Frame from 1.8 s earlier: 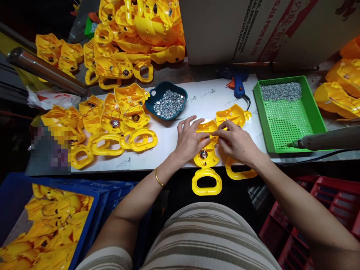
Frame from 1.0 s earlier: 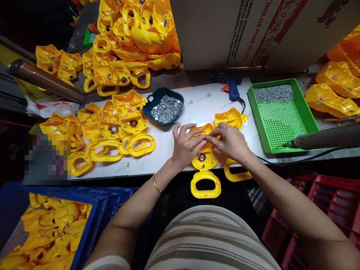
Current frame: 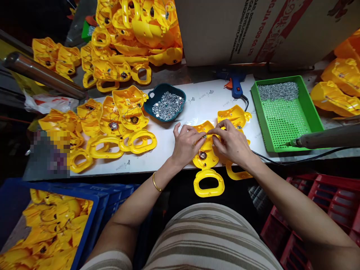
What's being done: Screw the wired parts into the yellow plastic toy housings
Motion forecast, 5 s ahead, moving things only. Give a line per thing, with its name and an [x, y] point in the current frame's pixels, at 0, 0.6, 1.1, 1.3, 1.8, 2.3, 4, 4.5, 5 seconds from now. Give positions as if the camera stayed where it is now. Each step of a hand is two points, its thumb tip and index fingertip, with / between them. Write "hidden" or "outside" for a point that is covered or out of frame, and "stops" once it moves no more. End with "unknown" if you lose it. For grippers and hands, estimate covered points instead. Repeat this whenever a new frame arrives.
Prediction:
grey electric screwdriver: [329, 138] [329, 138] [329, 138] [329, 138] outside outside hidden [267, 94] [257, 97]
right hand: [214, 136]/[209, 132] [212, 139]/[207, 136] [211, 138]/[208, 135] [223, 137]/[215, 131] [331, 130]/[338, 117] [347, 78]/[333, 77] unknown

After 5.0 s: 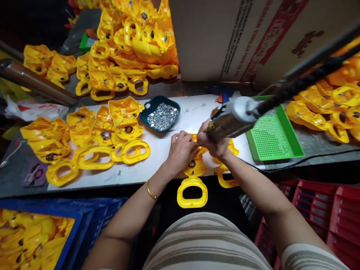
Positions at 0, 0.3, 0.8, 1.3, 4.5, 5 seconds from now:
grey electric screwdriver: [242, 115] [237, 115] outside outside [320, 104] [304, 104]
left hand: [198, 147]/[196, 147] [193, 147]/[195, 146] [231, 145]/[229, 135] [228, 136]/[228, 136] [224, 136]/[223, 140] [223, 136]/[222, 140]

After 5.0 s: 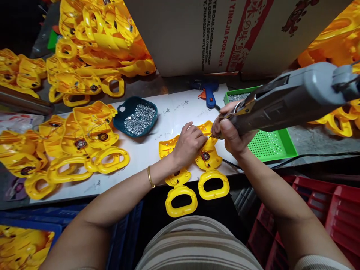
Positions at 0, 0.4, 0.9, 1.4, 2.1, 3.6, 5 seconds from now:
grey electric screwdriver: [287, 101] [248, 100] [329, 128] [340, 178] outside hidden hidden
yellow toy housing with loop handle: [178, 175] [178, 175] [175, 176] [180, 160] stops
left hand: [204, 139]/[205, 142] [207, 137]/[205, 141] [186, 175]/[185, 149] [188, 167]/[188, 138] [146, 125]/[144, 120] [209, 187]/[211, 170] [212, 190]/[213, 190]
right hand: [211, 123]/[217, 114] [205, 126]/[210, 121] [258, 143]/[263, 122] [273, 178]/[278, 152] [292, 208]/[298, 182] unknown

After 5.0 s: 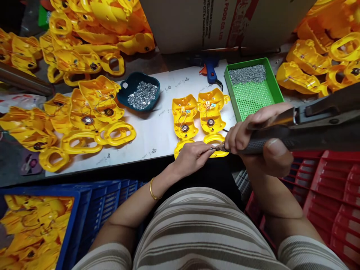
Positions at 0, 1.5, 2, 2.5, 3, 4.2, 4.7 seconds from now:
grey electric screwdriver: [301, 129] [285, 85] [305, 75] [295, 98] [296, 108] [269, 115] [271, 84]
left hand: [214, 151]/[215, 153] [218, 158]/[217, 141] [221, 160]/[218, 139] [152, 101]/[146, 96] [149, 93]/[145, 89] [210, 146]/[215, 135] [221, 159]/[220, 143]
right hand: [267, 142]/[259, 126] [229, 105]/[226, 103] [260, 97]/[261, 75] [280, 116]/[275, 96] [262, 131]/[251, 111] [258, 125]/[242, 113] [235, 104]/[234, 90]

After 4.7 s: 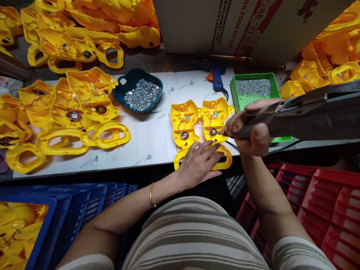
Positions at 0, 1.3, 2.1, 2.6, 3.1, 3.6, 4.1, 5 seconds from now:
grey electric screwdriver: [304, 116] hidden [314, 146] [312, 150] [295, 154] [287, 154] [277, 150] [251, 109]
left hand: [221, 172]/[222, 155] [219, 169]/[220, 164] [152, 99]/[144, 96] [158, 103]/[157, 100] [200, 152]/[203, 149] [204, 155]/[206, 153] [202, 156]/[202, 158] [197, 170]/[202, 156]

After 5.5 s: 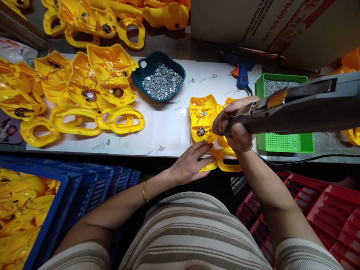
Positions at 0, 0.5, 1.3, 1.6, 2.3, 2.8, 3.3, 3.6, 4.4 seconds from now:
grey electric screwdriver: [301, 110] [307, 118] [318, 136] [317, 141] [317, 147] [324, 162] [324, 171] [322, 172] [316, 166]
left hand: [210, 169]/[214, 159] [209, 171]/[208, 163] [165, 88]/[157, 83] [166, 83]/[156, 82] [166, 77]/[156, 76] [208, 147]/[204, 143] [215, 154]/[212, 144] [214, 156]/[216, 152] [212, 158]/[214, 155]

